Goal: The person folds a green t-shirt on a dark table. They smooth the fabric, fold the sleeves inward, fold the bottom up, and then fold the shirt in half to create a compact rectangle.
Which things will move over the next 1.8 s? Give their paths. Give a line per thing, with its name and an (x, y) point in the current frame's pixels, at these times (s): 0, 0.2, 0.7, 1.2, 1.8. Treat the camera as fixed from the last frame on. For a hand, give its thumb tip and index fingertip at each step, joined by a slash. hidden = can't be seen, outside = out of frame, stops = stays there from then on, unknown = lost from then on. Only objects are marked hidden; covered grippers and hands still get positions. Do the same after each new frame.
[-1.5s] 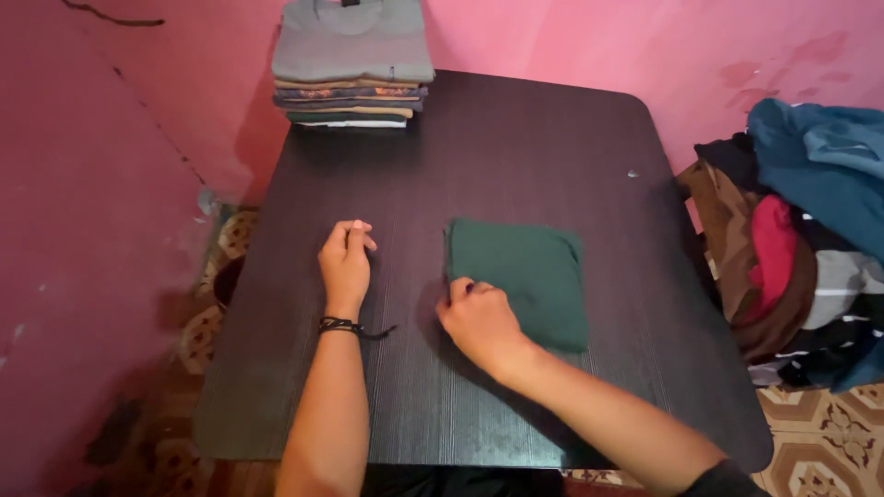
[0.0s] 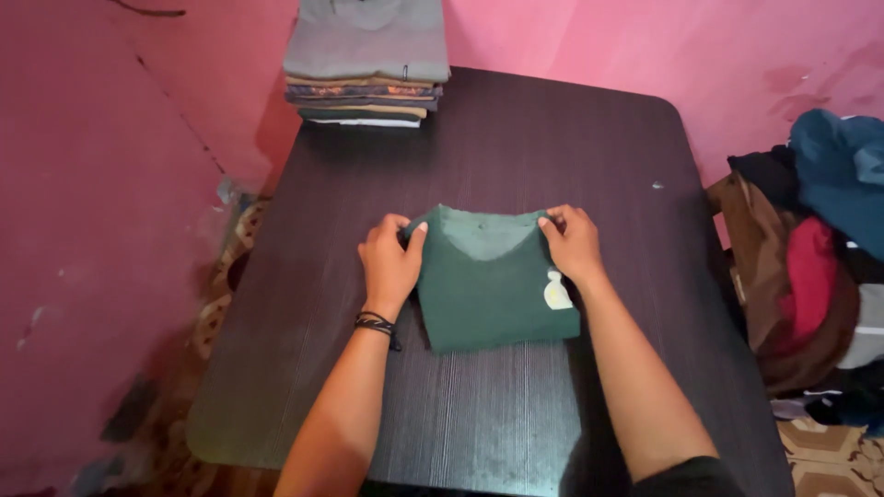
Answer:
green t-shirt: (493, 280) (493, 286) (482, 293) (486, 307) (448, 298)
left hand: (422, 228)/(408, 228) (412, 231)/(394, 217) (450, 288)/(418, 303) (438, 294)/(406, 300) (397, 278)/(373, 262)
right hand: (542, 223)/(548, 215) (542, 223)/(552, 209) (527, 295)/(559, 299) (543, 293)/(553, 295) (506, 271)/(508, 268)

